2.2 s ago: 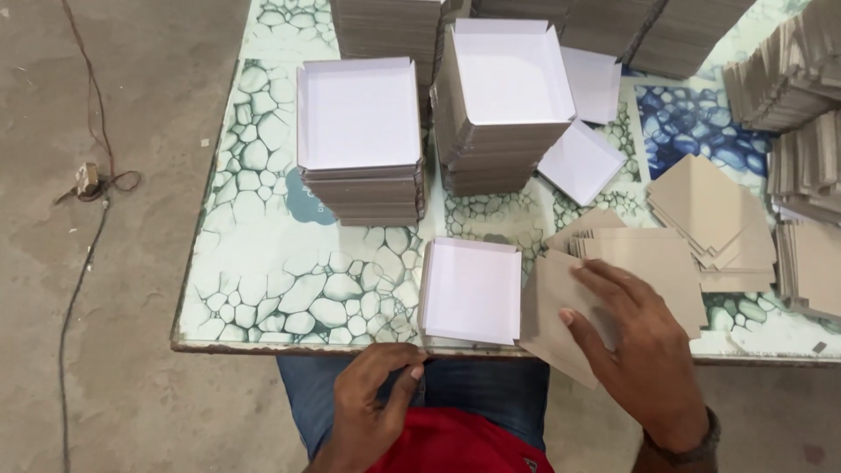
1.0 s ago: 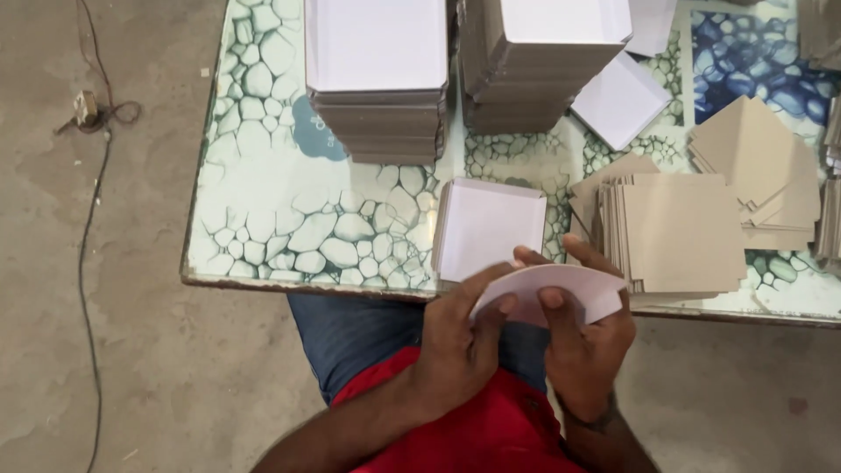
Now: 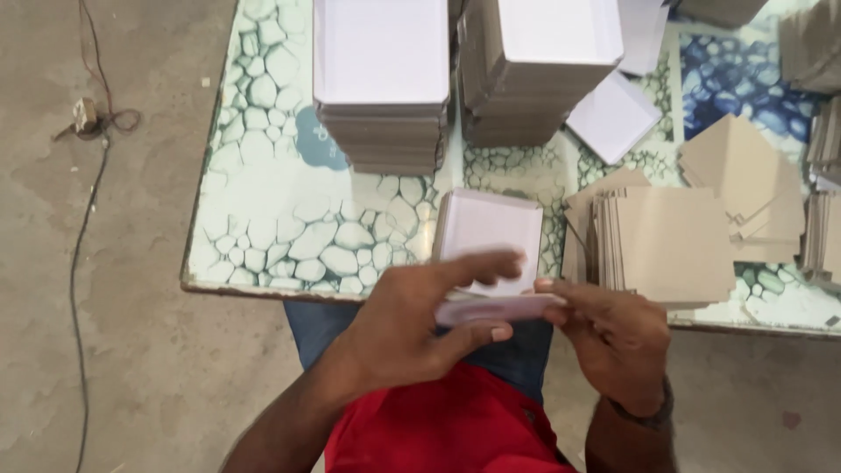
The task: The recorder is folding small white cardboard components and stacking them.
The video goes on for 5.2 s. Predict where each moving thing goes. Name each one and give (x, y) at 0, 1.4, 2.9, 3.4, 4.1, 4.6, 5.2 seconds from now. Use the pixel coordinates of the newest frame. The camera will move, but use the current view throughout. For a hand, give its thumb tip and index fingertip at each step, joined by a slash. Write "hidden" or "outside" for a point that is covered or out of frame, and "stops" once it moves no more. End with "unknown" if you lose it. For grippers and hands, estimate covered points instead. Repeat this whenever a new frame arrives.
white and brown cardboard tray blank: (499, 309) (482, 257) (514, 250) (501, 238) (491, 226) stops
white and brown cardboard tray blank: (677, 246) (677, 246) (677, 246) (677, 246) (712, 221) (512, 266) (524, 268)
left hand: (506, 331)/(511, 244) (449, 252)/(444, 203) (469, 235)/(458, 186) (457, 220)/(439, 178) (440, 237)/(429, 203) (477, 265)/(466, 235) (467, 243)/(472, 206)
right hand: (552, 304)/(559, 278) (535, 274)/(539, 239) (563, 248)/(584, 214) (572, 249)/(595, 225) (640, 244)/(746, 188) (537, 276)/(543, 228) (547, 279)/(537, 247)

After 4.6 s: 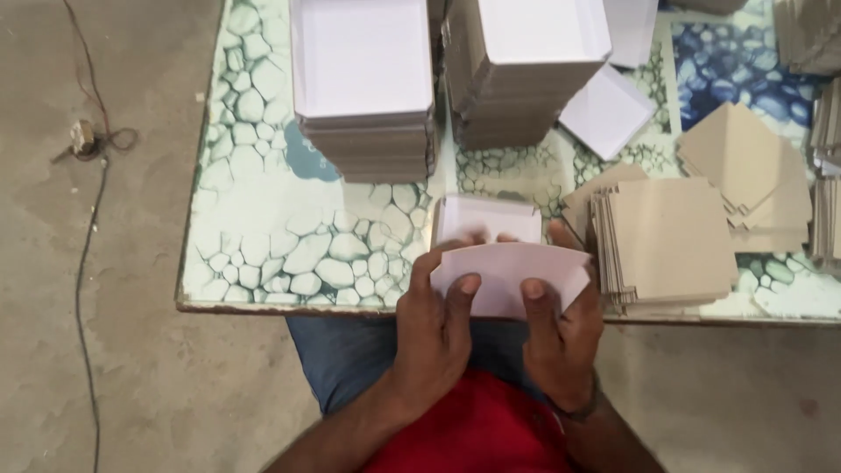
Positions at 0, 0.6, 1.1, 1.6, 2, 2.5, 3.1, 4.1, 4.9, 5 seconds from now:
white and brown cardboard tray blank: (510, 277) (522, 278) (524, 245) (511, 269) (526, 184) (519, 156) (524, 146) (497, 238) (491, 226) (491, 226)
left hand: (474, 278)/(463, 247) (464, 255)/(468, 217) (486, 253)/(494, 237) (497, 248)/(496, 208) (472, 179)/(467, 131) (480, 143)/(485, 115) (481, 142)/(485, 104) (454, 248)/(425, 217) (399, 175)/(390, 179) (398, 161)/(394, 172)
right hand: (536, 286)/(541, 236) (546, 289)/(535, 256) (566, 265)/(554, 266) (545, 238)/(555, 217) (561, 194)/(590, 147) (569, 158)/(550, 137) (569, 151)/(563, 112) (515, 240)/(549, 188) (505, 148)/(591, 85) (499, 134)/(579, 86)

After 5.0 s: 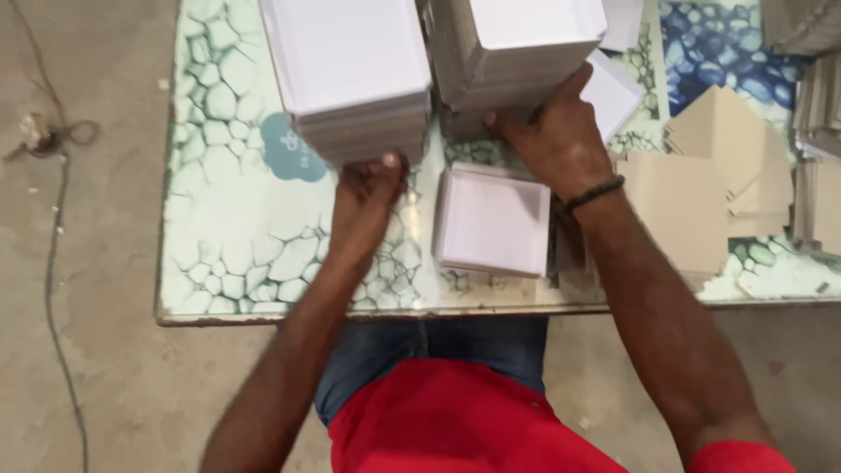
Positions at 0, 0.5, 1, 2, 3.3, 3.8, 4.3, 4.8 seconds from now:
white and brown cardboard tray blank: (495, 221) (495, 221) (489, 226) (475, 155) (477, 202) hidden hidden hidden
white and brown cardboard tray blank: (673, 213) (673, 213) (673, 213) (657, 229) (479, 147) (501, 146) (475, 145) (479, 143)
tall stack of folded trays: (352, 89) (352, 49) (349, 84) stops
taller stack of folded trays: (513, 60) (489, 44) (465, 92) stops
short stack of folded trays: (493, 229) (493, 229) (489, 242) (478, 173) (471, 220) stops
left hand: (392, 156)/(386, 166) (399, 86)/(401, 122) (464, 216)/(415, 171) (443, 174)/(412, 138) (448, 108)/(456, 77) (475, 126)/(474, 89) (430, 123)/(455, 108) (433, 120)/(459, 92)
right hand: (494, 124)/(574, 72) (471, 67)/(543, 19) (497, 191)/(538, 122) (635, 285)/(629, 159) (545, 119)/(528, 84) (538, 124)/(546, 84) (567, 105)/(540, 50) (536, 113)/(529, 92)

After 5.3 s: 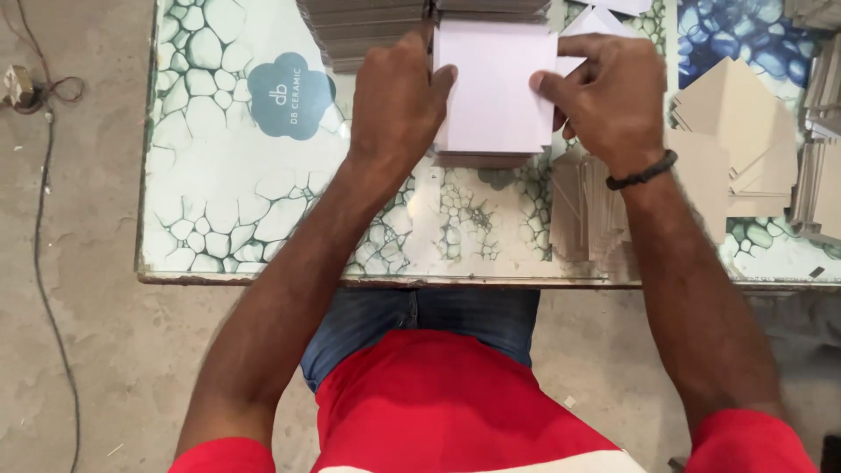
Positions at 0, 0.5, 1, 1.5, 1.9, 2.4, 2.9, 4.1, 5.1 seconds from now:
white and brown cardboard tray blank: (687, 191) (687, 191) (667, 190) (785, 150) (535, 142) (522, 61) (528, 94) (499, 76) (481, 99)
left hand: (453, 69)/(432, 45) (446, 89)/(436, 57) (450, 90)/(436, 59) (494, 107)/(487, 108) (495, 99)/(507, 111) (442, 41)/outside (460, 56)/(492, 29) (448, 56)/(444, 54) (443, 88)/(426, 53)
right hand: (542, 65)/(555, 42) (578, 77)/(606, 13) (644, 251)/(641, 123) (702, 176)/(699, 144) (568, 121)/(609, 36) (616, 44)/(556, 6) (584, 57)/(587, 30) (527, 75)/(544, 52) (636, 257)/(629, 122)

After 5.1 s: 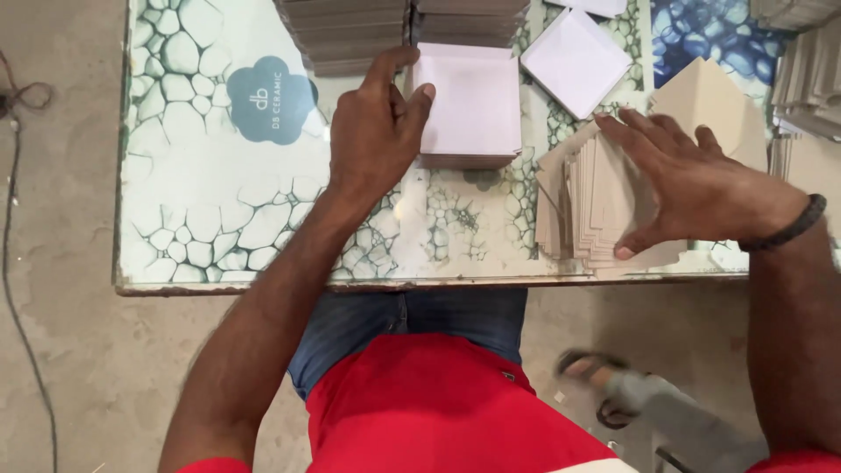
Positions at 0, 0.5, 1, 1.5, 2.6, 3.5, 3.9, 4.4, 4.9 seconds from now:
white and brown cardboard tray blank: (637, 184) (646, 179) (558, 115) (510, 69) (490, 91) (471, 96) stops
white and brown cardboard tray blank: hidden hidden (627, 207) (627, 207) (627, 207) (627, 207) (627, 207) (644, 174) (609, 246)
left hand: (427, 90)/(409, 55) (436, 94)/(422, 52) (514, 120)/(514, 94) (428, 63)/(469, 44) (429, 74)/(466, 52) (437, 80)/(415, 24) (445, 89)/(428, 65) (470, 91)/(459, 76) (578, 217)/(618, 201)
right hand: (622, 255)/(613, 121) (632, 240)/(631, 119) (602, 169)/(562, 148) (599, 77)/(542, 38) (572, 70)/(534, 17) (507, 70)/(521, 40) (576, 100)/(597, 50) (634, 238)/(631, 112) (615, 150)/(599, 145)

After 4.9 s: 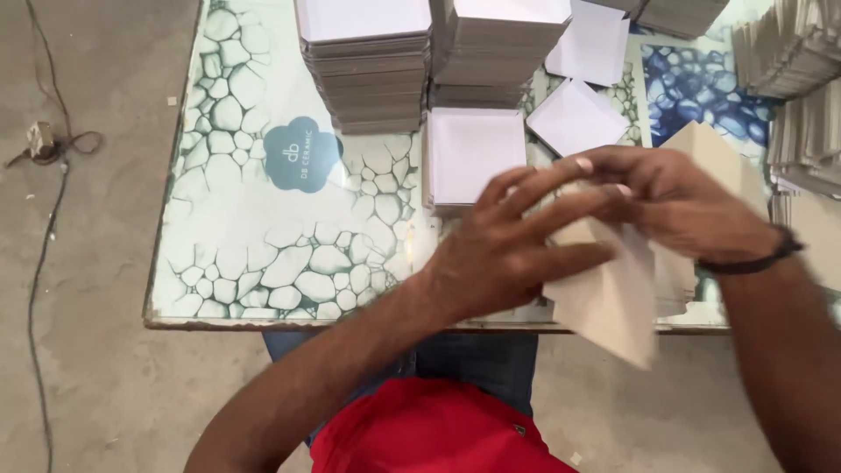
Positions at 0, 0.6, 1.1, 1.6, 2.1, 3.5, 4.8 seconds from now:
white and brown cardboard tray blank: (605, 282) (542, 132) (525, 117) (519, 159) (541, 106) (491, 152) hidden
white and brown cardboard tray blank: hidden (662, 229) (662, 229) (662, 229) (662, 229) (662, 229) (530, 137)
left hand: (580, 260)/(616, 246) (497, 141)/(498, 132) (460, 120)/(487, 101) (489, 148)/(495, 115) (478, 130)/(450, 72) (466, 171)/(454, 145) (493, 138)/(477, 99)
right hand: (614, 200)/(598, 194) (544, 148)/(544, 123) (564, 128)/(544, 89) (559, 128)/(570, 107) (582, 128)/(592, 66) (581, 122)/(598, 106) (564, 144)/(560, 108)

